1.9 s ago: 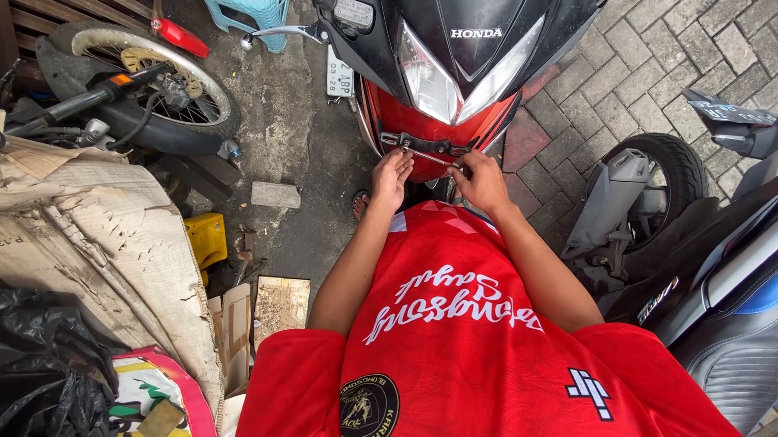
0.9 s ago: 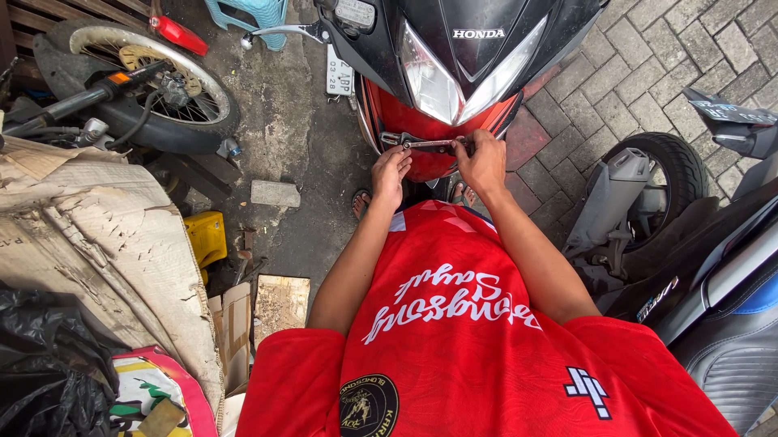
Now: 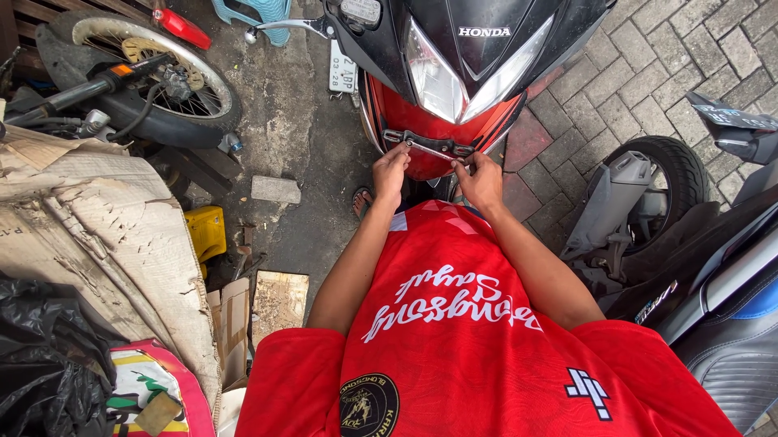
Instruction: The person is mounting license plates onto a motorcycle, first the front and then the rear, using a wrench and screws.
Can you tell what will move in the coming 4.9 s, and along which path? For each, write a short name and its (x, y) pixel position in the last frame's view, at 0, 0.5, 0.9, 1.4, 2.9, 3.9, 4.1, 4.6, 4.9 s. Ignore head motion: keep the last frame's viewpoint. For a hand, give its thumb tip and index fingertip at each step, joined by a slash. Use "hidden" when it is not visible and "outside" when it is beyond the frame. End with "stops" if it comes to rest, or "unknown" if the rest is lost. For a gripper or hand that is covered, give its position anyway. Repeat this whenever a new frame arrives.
silver wrench: (434, 153) (426, 162) (410, 159) (392, 150) (441, 147) (432, 160) (431, 154) stops
left hand: (406, 155)/(406, 142) (408, 157)/(406, 140) (418, 168)/(416, 158) (388, 155)/(388, 150) (446, 149)/(439, 148) (413, 162)/(413, 154) (408, 154)/(402, 148) (409, 147)/(405, 146) (408, 144)/(404, 146)
right hand: (454, 165)/(464, 167) (436, 177)/(440, 177) (410, 187)/(412, 187) (418, 182)/(419, 180) (442, 172)/(441, 170) (454, 165)/(453, 161) (454, 160)/(454, 156) stops

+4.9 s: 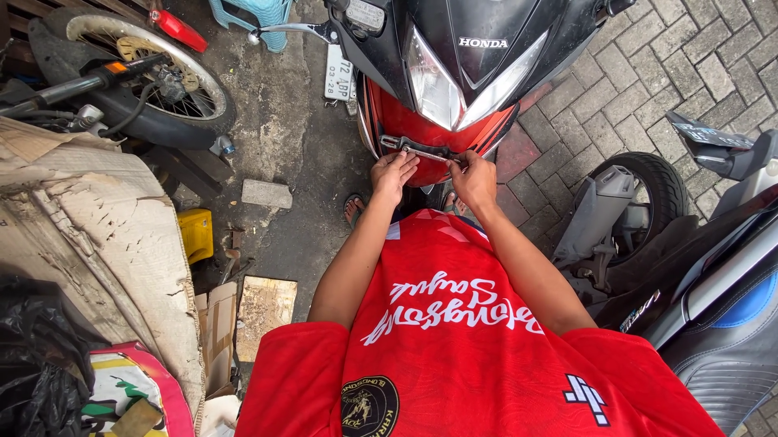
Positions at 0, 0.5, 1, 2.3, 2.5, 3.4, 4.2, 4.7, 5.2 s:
silver wrench: (428, 155) (429, 155) (428, 155) (425, 155) (426, 159) (391, 158) (411, 126) (442, 180) (432, 158)
left hand: (404, 150)/(400, 152) (386, 144)/(386, 146) (386, 146)/(387, 147) (394, 152)/(395, 157) (405, 157)/(405, 155) (385, 166)/(385, 160) (416, 132)/(407, 121) (437, 184)/(440, 184) (398, 163)/(401, 154)
right hand: (449, 163)/(453, 161) (450, 164)/(454, 162) (450, 163)/(454, 161) (448, 164)/(452, 162) (446, 171)/(451, 170) (409, 194)/(409, 195) (423, 179)/(421, 179) (443, 189)/(438, 171) (455, 170)/(449, 168)

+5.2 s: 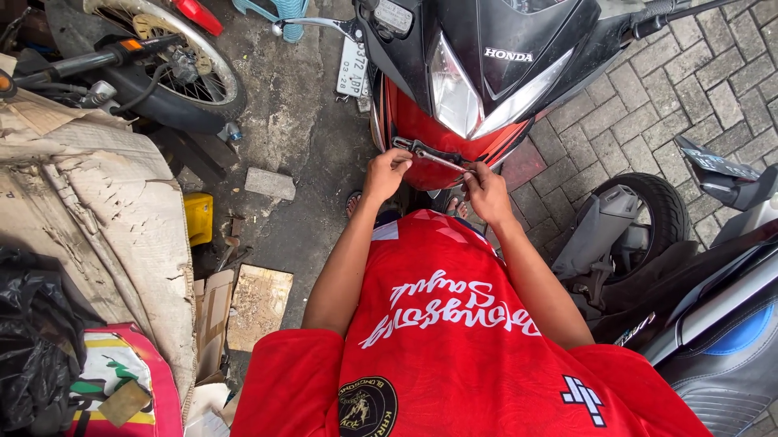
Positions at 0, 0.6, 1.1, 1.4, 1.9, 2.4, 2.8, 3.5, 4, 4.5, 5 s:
silver wrench: (444, 163) (441, 159) (423, 166) (405, 159) (418, 136) (426, 172) (428, 167) (425, 164) (417, 165) (397, 176) (428, 159)
left hand: (409, 164)/(412, 156) (419, 171)/(417, 159) (431, 172)/(431, 168) (405, 165)/(401, 159) (407, 145)/(403, 142) (425, 190)/(427, 186) (416, 183)/(417, 179) (424, 179)/(417, 156) (417, 190)/(415, 157) (382, 194)/(375, 168) (421, 181)/(415, 156)
right hand: (466, 177)/(460, 175) (459, 168)/(468, 168) (426, 192)/(430, 198) (431, 190)/(434, 191) (430, 187)/(433, 186) (428, 183)/(423, 178) (434, 174)/(431, 173) (432, 173)/(439, 184) (416, 175)/(415, 184) (396, 187)/(392, 187) (435, 161)/(443, 167)

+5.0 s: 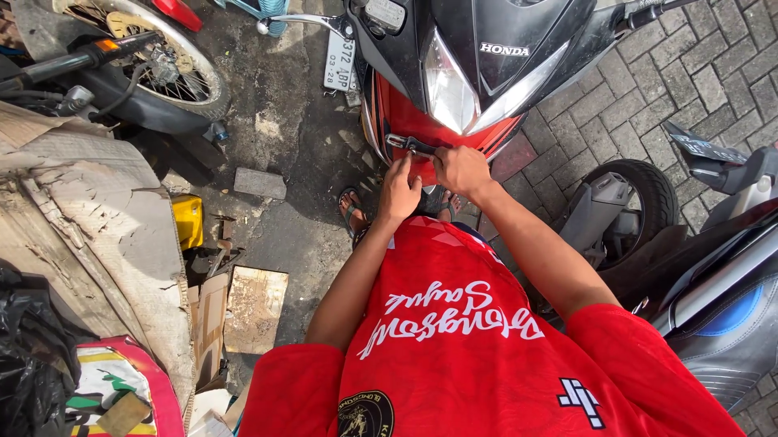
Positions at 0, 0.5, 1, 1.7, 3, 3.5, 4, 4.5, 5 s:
right hand: (432, 157)/(440, 163) (433, 158)/(443, 167) (417, 172)/(414, 182) (440, 172)/(445, 170) (401, 183)/(399, 183) (452, 176)/(451, 173) (452, 161)/(460, 166) (410, 194)/(409, 195) (445, 186)/(443, 185)

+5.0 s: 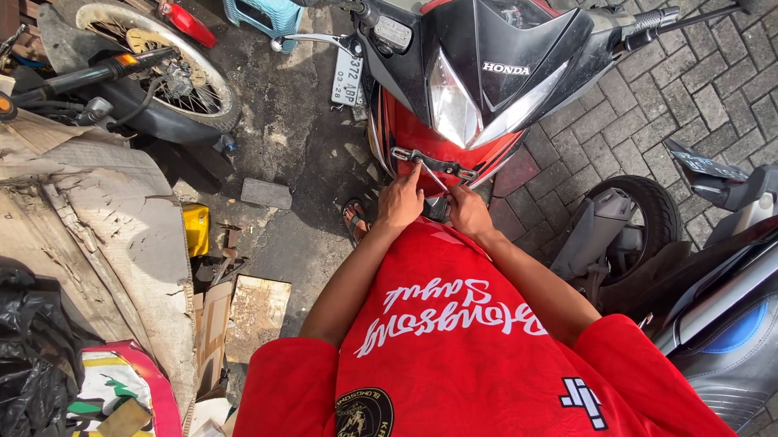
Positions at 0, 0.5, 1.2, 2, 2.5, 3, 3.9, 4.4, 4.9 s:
silver wrench: (434, 177) (438, 166) (437, 162) (412, 165) (393, 174) (434, 181) (434, 165) (420, 176) (405, 170)
left hand: (420, 192)/(419, 163) (427, 191)/(417, 165) (429, 190)/(417, 163) (413, 192)/(406, 162) (352, 183)/(352, 168) (403, 190)/(401, 175) (423, 194)/(413, 167) (415, 199)/(406, 176) (360, 216)/(352, 204)
right hand: (447, 197)/(445, 196) (459, 172)/(458, 171) (458, 167)/(459, 164) (408, 191)/(407, 195) (372, 186)/(370, 194) (449, 189)/(450, 186) (445, 169)/(453, 170) (422, 189)/(424, 197) (386, 177)/(377, 179)

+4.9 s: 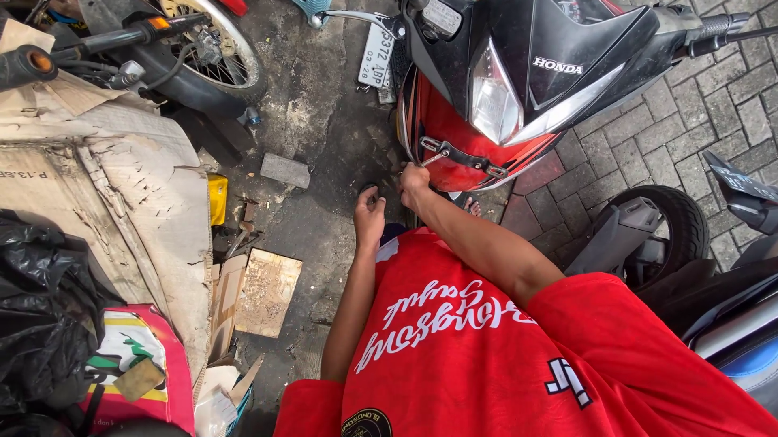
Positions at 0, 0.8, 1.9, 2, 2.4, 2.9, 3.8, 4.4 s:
silver wrench: (432, 159) (462, 176) (461, 156) (460, 156) (452, 165) (446, 169) (446, 166) (468, 190)
left hand: (383, 202)/(376, 189) (432, 162)/(429, 130) (431, 172)/(433, 134) (432, 173)/(434, 135) (432, 175)/(434, 135) (439, 177)/(423, 153) (453, 181)/(445, 183) (430, 152)/(417, 136)
right hand: (411, 165)/(402, 166) (473, 192)/(474, 187) (476, 166)/(485, 173) (476, 166)/(483, 170) (454, 188)/(467, 188) (443, 193)/(447, 196) (432, 192)/(435, 189) (472, 206)/(470, 208)

